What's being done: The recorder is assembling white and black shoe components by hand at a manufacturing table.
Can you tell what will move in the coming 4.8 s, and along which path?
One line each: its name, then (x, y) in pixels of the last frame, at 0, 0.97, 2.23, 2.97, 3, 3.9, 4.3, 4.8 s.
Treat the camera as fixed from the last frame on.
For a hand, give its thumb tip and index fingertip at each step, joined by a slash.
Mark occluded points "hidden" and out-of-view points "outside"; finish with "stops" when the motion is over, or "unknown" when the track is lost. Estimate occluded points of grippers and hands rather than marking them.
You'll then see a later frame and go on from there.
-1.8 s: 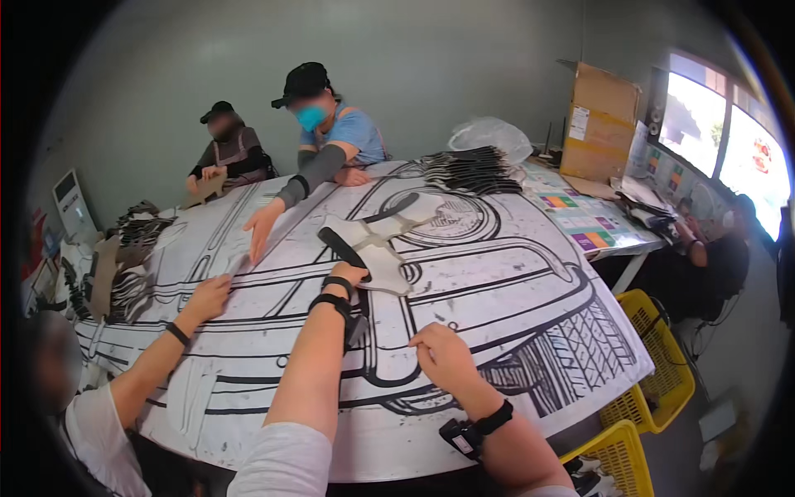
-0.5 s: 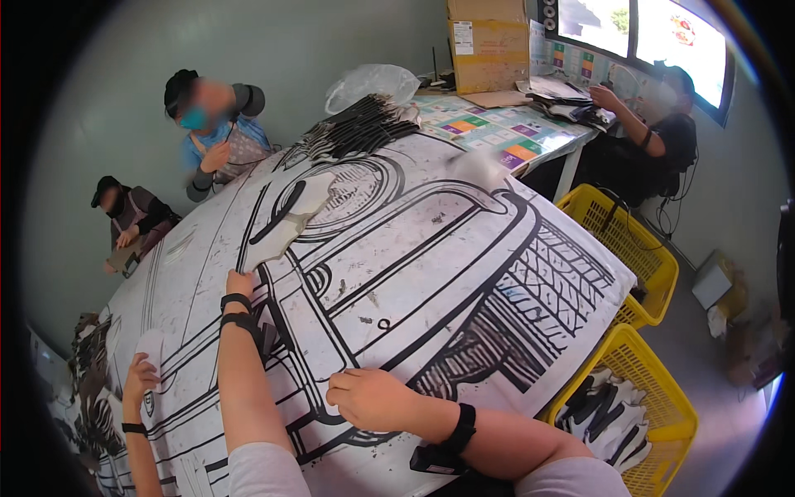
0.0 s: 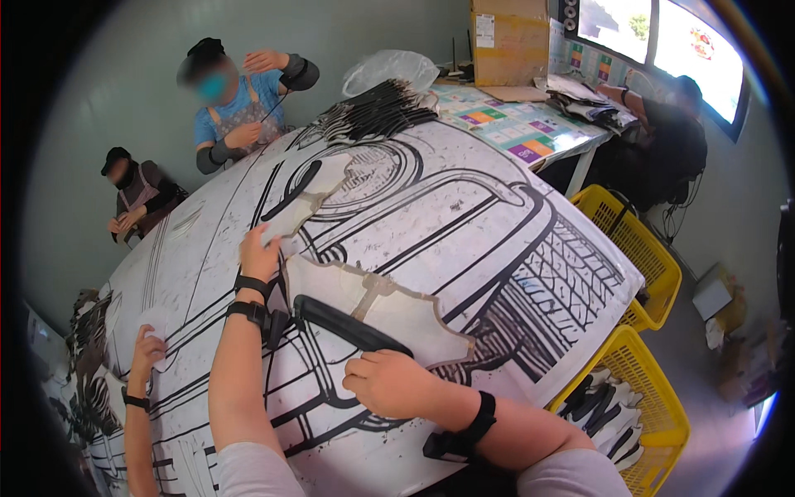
beige shoe upper with black padded collar: (366, 313) (339, 394) (363, 430) (346, 441) stops
white half-moon heel stiffener: (270, 236) outside (190, 491) (345, 495) stops
left hand: (284, 242)/(270, 229) outside/(274, 482) outside (335, 492)/(296, 477) (334, 490)/(292, 477) (326, 488)/(313, 483) (329, 490)/(321, 484) (331, 490)/(322, 483)
right hand: (365, 393)/(360, 387) (371, 328)/(359, 300) (456, 387)/(465, 380) (399, 460)/(407, 446) (398, 459)/(407, 447) (394, 457)/(395, 438) (401, 461)/(404, 453) (400, 463)/(404, 460)

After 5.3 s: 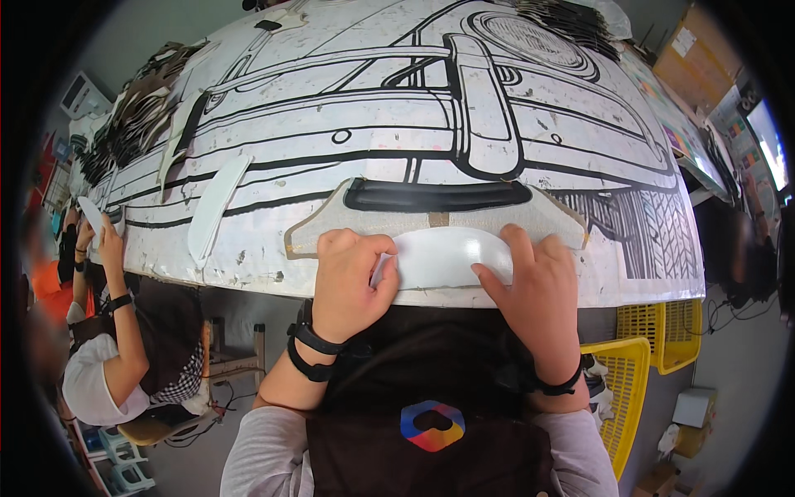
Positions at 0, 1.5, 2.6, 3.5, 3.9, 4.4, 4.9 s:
beige shoe upper with black padded collar: (437, 220) (437, 220) (437, 220) (412, 210) (480, 61) (422, 95) (487, 69)
white half-moon heel stiffener: (443, 256) (450, 257) (450, 257) (433, 248) (463, 36) (374, 92) hidden
left hand: (390, 262)/(392, 252) (363, 290)/(380, 276) (484, 261)/(501, 247) (248, 65)/(247, 47) (328, 75)/(352, 52) (368, 149)/(385, 117) (365, 113)/(399, 63)
right hand: (495, 268)/(502, 245) (446, 265)/(437, 244) (537, 286)/(524, 278) (447, 200)/(441, 171) (486, 102)/(489, 66) (457, 136)/(447, 91) (481, 121)/(468, 72)

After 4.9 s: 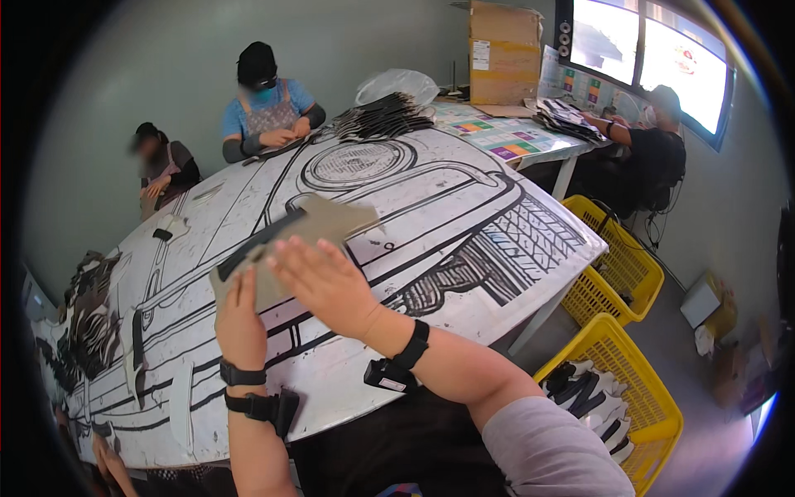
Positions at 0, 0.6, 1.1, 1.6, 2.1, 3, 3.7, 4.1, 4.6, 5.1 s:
beige shoe upper with black padded collar: (296, 246) (298, 266) (323, 281) (334, 284) (339, 290) (332, 269) (279, 284) (291, 283) (392, 181) (658, 331)
white half-moon heel stiffener: hidden hidden hidden hidden hidden hidden hidden (285, 287) (409, 189) (665, 337)
left hand: (246, 311)/(248, 268) (274, 303)/(264, 282) (310, 317)/(306, 321) (315, 322)/(311, 331) (319, 323)/(310, 329) (282, 304)/(282, 280) (265, 296)/(263, 293) (258, 302)/(258, 297) (221, 295)/(214, 274) (257, 303)/(245, 286)
right hand: (304, 288)/(276, 265) (329, 293)/(330, 272) (334, 305)/(344, 304) (338, 319)/(343, 313) (347, 326)/(347, 326) (322, 291)/(301, 279) (315, 278)/(314, 268) (333, 255)/(334, 248) (437, 190)/(440, 183) (640, 343)/(641, 339)

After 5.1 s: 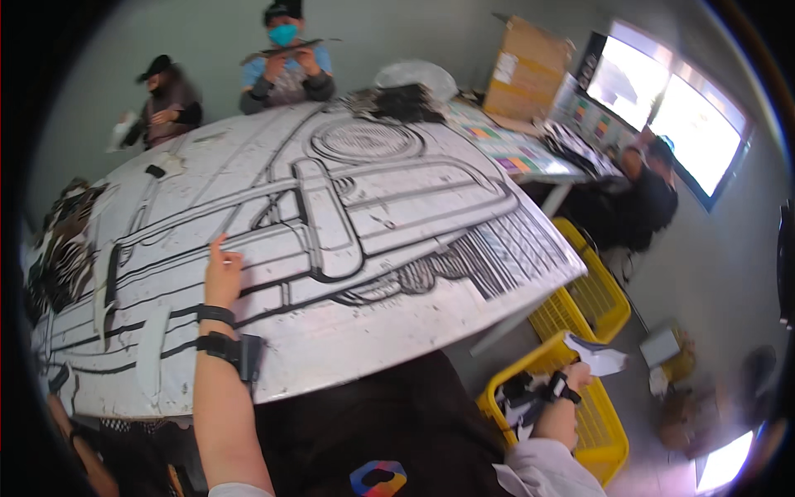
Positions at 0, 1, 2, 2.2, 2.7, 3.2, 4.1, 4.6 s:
beige shoe upper with black padded collar: (594, 357) (534, 429) hidden hidden hidden hidden hidden hidden
left hand: (234, 257)/(225, 236) (217, 258)/(215, 243) (281, 280)/(282, 271) (283, 275)/(282, 267) (283, 282)/(282, 278) (287, 284)/(285, 284) (287, 271)/(284, 255) (282, 269)/(276, 250)
right hand: (576, 365)/(577, 362) (558, 429)/(558, 426) (288, 259)/(282, 248) (288, 267)/(278, 253) (288, 275)/(279, 262) (299, 275)/(281, 264) (294, 271)/(284, 248) (291, 271)/(284, 243)

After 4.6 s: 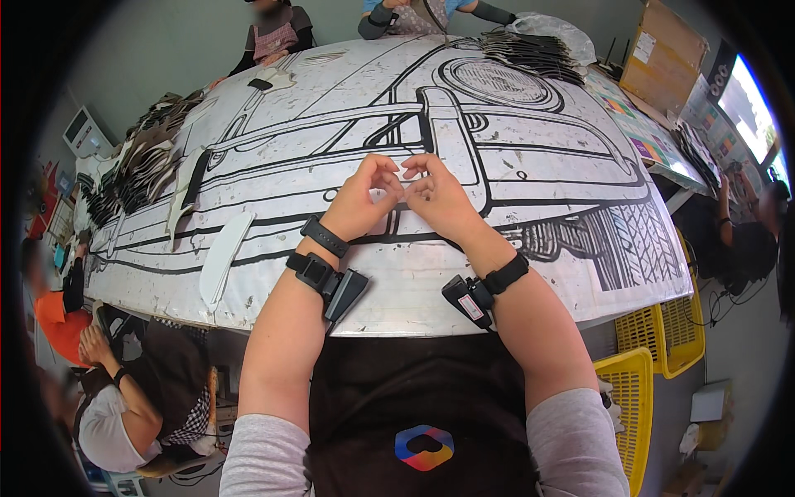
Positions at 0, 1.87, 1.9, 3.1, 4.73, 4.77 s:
left hand: (398, 193)/(394, 172) (387, 173)/(395, 161) (386, 172)/(395, 161) (399, 192)/(399, 186) (412, 181)/(410, 170) (408, 179)/(405, 168)
right hand: (408, 198)/(406, 167) (427, 160)/(411, 163) (427, 158)/(411, 162) (409, 193)/(414, 163) (443, 86)/(452, 75) (441, 93)/(451, 79)

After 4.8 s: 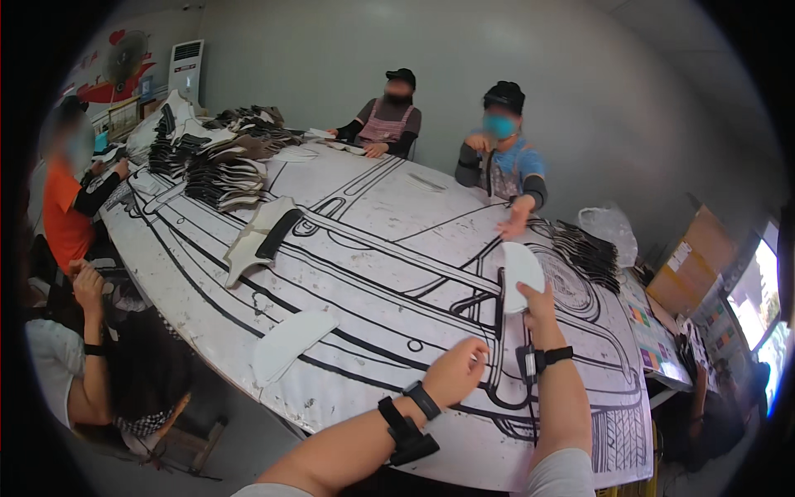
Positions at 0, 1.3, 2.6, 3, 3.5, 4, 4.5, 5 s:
bunch of white heel stiffeners: (522, 276) (445, 371) (303, 338) (300, 345) (284, 331) (308, 357) stops
left hand: (484, 361)/(485, 350) (454, 365)/(447, 342) (292, 347)/(282, 300) (301, 353)/(287, 304) (290, 337)/(259, 289) (348, 333)/(323, 281) (518, 340)/(517, 327) (484, 373)/(481, 367)
right hand: (521, 286)/(530, 273) (446, 426)/(453, 382) unknown

